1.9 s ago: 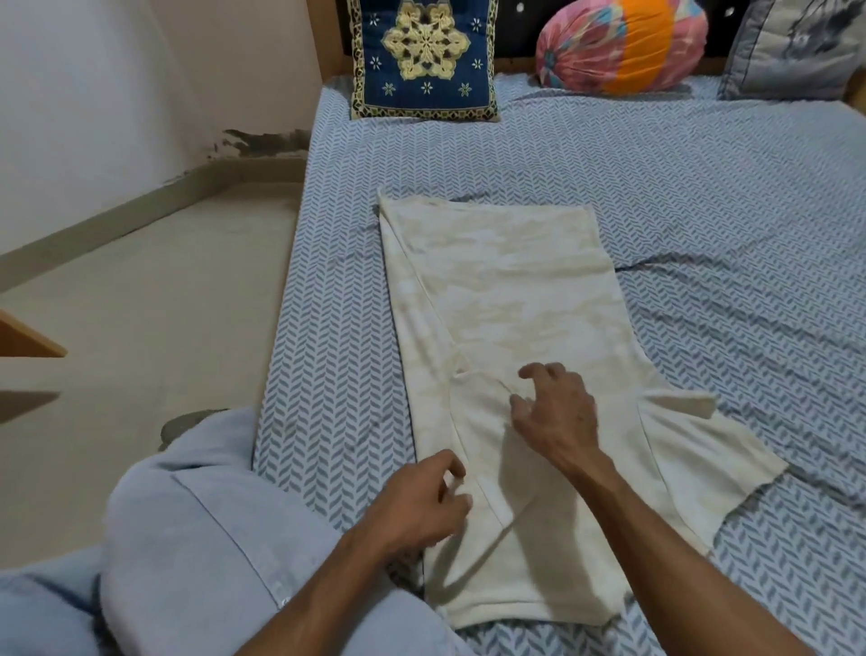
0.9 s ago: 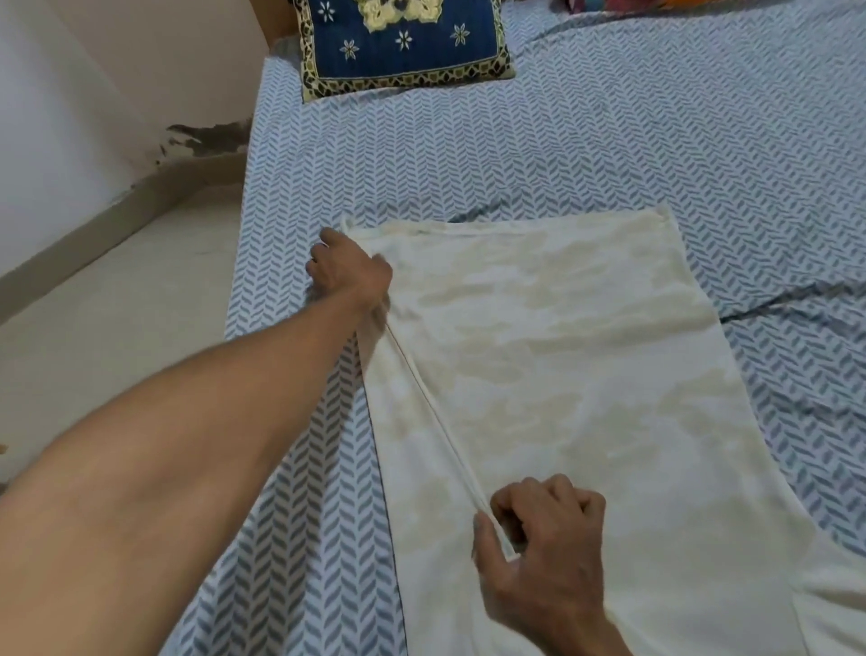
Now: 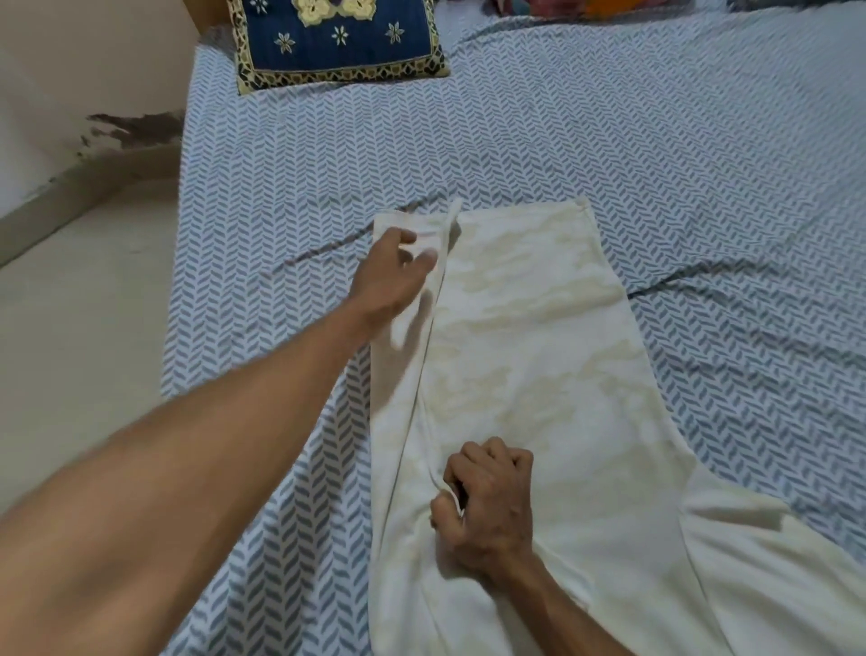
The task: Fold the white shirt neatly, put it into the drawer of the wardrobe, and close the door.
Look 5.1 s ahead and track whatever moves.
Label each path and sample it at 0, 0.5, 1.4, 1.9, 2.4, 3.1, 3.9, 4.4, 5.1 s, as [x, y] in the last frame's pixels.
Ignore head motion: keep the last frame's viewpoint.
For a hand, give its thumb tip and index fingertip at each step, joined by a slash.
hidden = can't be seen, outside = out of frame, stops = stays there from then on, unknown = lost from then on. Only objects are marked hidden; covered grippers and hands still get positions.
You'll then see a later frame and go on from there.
white T-shirt: [528, 440] [540, 497] [556, 546] [567, 599] [576, 624] [542, 527] [509, 432] [506, 417] [532, 472]
left hand: [434, 249]/[416, 246] [405, 545]/[394, 468] [399, 615]/[373, 644] outside outside [454, 605]/[449, 577] [436, 540]/[426, 541] [429, 502]/[422, 511] [439, 524]/[426, 544]
right hand: [443, 499]/[459, 496] [525, 500]/[546, 523] [561, 612]/[578, 610] outside outside [515, 455]/[516, 433] [450, 231]/[473, 243] [463, 210]/[489, 193] [493, 375]/[509, 403]

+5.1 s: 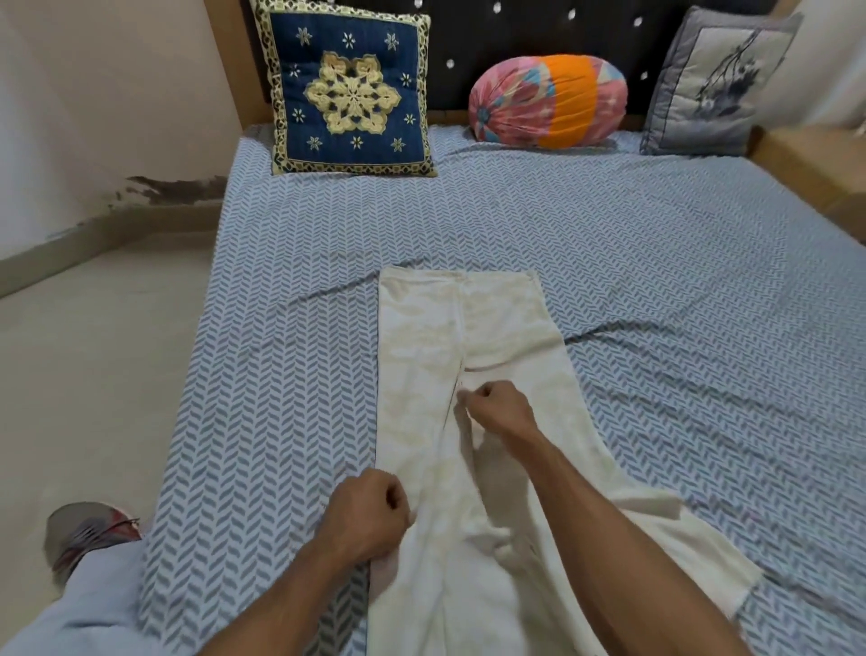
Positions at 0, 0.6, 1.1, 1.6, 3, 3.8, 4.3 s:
white T-shirt: [487, 467] [492, 496] [502, 519] [506, 521] [471, 541] [465, 496] [456, 478]
left hand: [410, 508]/[399, 522] [428, 595]/[404, 544] outside/[437, 563] outside/[545, 607] [461, 642]/[456, 583] [462, 501]/[448, 474] [529, 323]/[514, 305]
right hand: [460, 391]/[471, 415] [478, 544]/[506, 521] [528, 626]/[553, 616] [695, 578]/[723, 587] outside [550, 400]/[555, 399] [545, 381]/[556, 392]

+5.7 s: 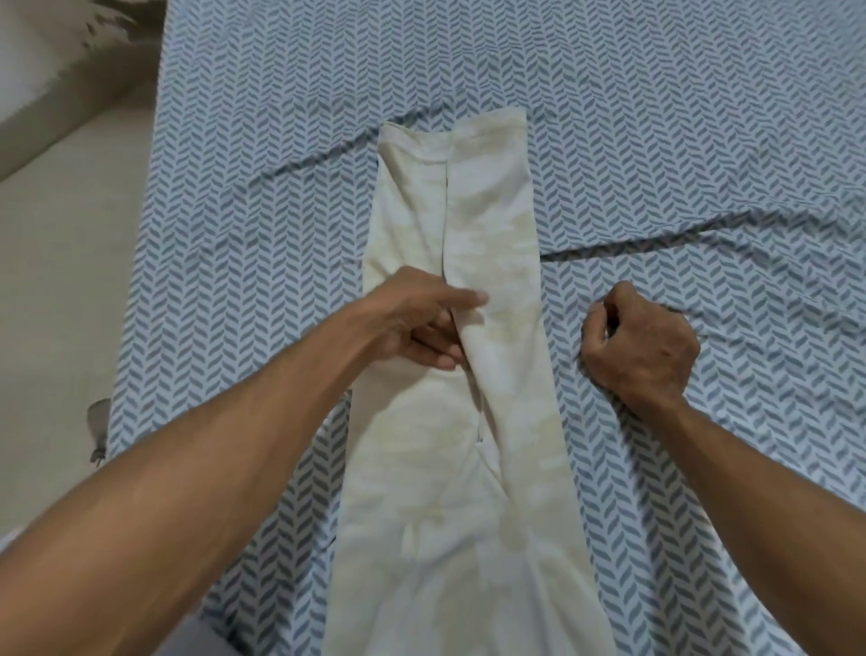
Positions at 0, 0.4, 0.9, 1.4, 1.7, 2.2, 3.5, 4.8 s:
white T-shirt: [460, 413] [449, 448] [433, 516] [439, 522] [446, 546] [440, 563] [442, 431] [453, 346]
left hand: [484, 308]/[469, 319] [437, 404]/[425, 414] [402, 572]/[389, 574] outside/[377, 602] outside/[344, 609] outside [444, 174]/[428, 162] [402, 158]/[385, 164]
right hand: [602, 308]/[615, 322] [574, 315]/[608, 327] [562, 470]/[579, 429] outside/[591, 639] outside outside [549, 286]/[580, 311] [507, 135]/[515, 146]

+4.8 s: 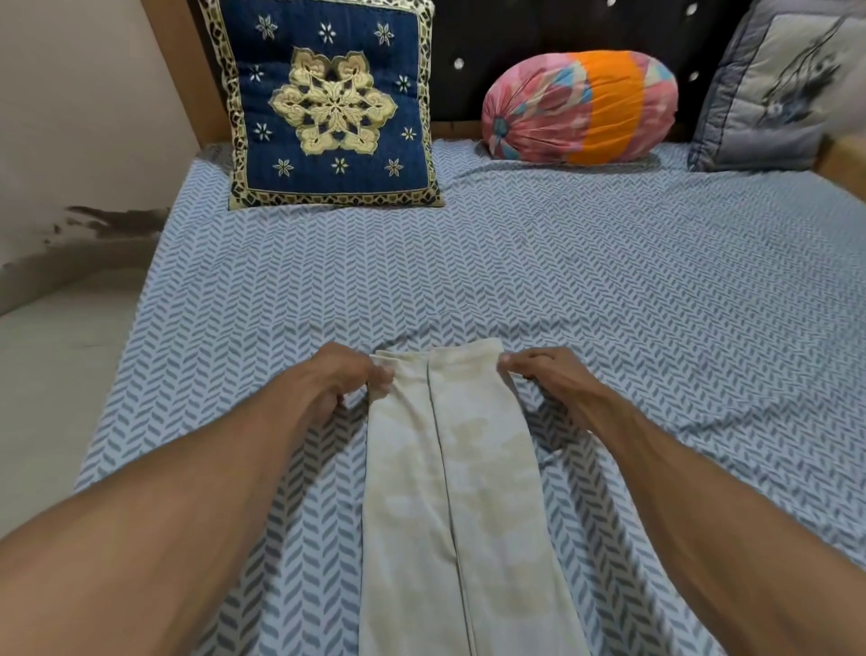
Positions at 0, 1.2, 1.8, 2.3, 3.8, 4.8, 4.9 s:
white T-shirt: [467, 595] outside outside outside outside outside outside
left hand: [397, 379]/[375, 379] [393, 420]/[382, 417] outside [384, 517]/[348, 582] outside outside outside
right hand: [497, 359]/[502, 365] [540, 407]/[545, 407] outside [532, 503]/[584, 537] outside outside outside

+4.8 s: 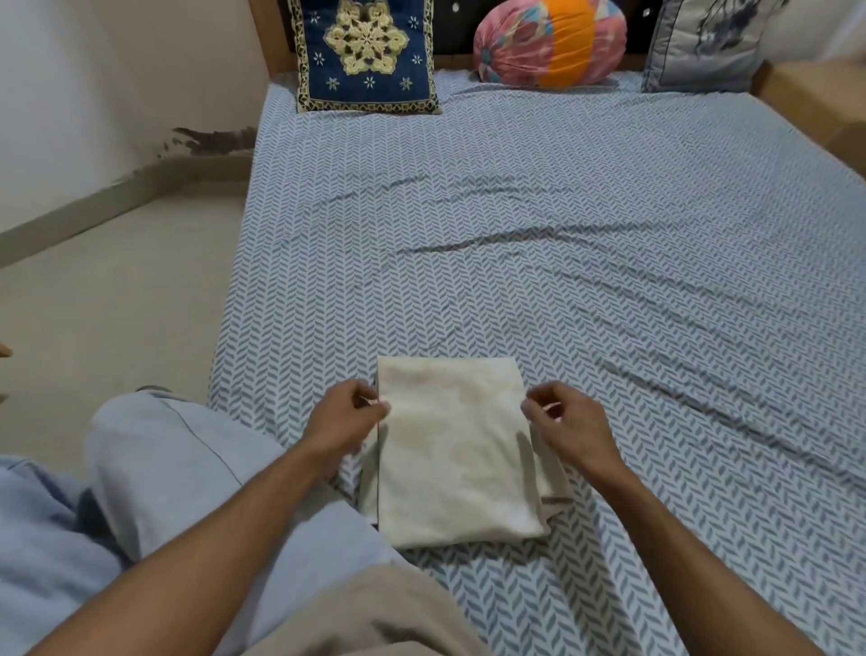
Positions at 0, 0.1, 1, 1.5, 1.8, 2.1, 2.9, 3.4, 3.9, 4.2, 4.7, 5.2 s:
white T-shirt: [457, 449] [457, 449] [457, 450] [448, 428] [404, 287] [377, 231] [376, 382] [381, 384] [382, 384] [379, 381] [369, 358] [93, 291]
left hand: [386, 404]/[377, 402] [381, 387]/[372, 399] [416, 416]/[399, 411] [395, 425]/[405, 391] [340, 314]/[347, 282] [317, 271]/[319, 240] [295, 439]/[318, 440] [297, 330]/[295, 323] [311, 309]/[302, 316] [333, 345]/[307, 362] [315, 321]/[317, 312] [3, 299]/outside
right hand: [522, 405]/[526, 404] [515, 378]/[525, 391] [476, 387]/[506, 398] [488, 412]/[483, 378] [466, 296]/[460, 267] [432, 259]/[437, 236] [449, 464]/[434, 450] [425, 301]/[426, 299] [410, 300]/[422, 306] [409, 327]/[451, 333] [394, 331]/[397, 307] [136, 233]/[120, 179]

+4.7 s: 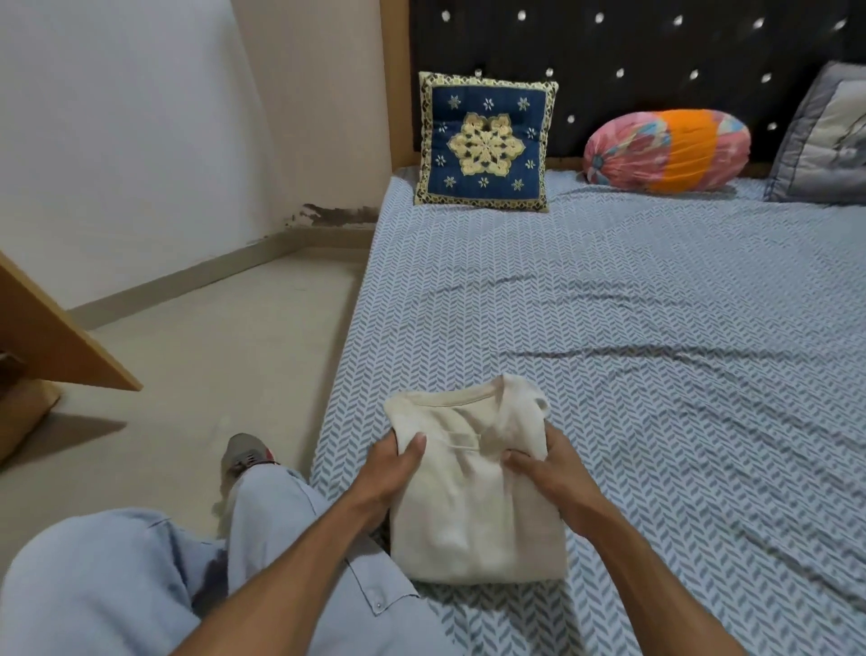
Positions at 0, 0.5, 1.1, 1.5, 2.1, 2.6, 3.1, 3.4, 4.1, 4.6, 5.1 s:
white T-shirt: [474, 480] [262, 409] outside outside outside outside outside outside outside outside outside
left hand: [424, 431]/[425, 419] [195, 422]/[179, 364] outside outside outside outside outside outside outside outside outside
right hand: [504, 456]/[508, 427] [304, 360]/[301, 310] outside outside outside outside outside outside outside outside outside

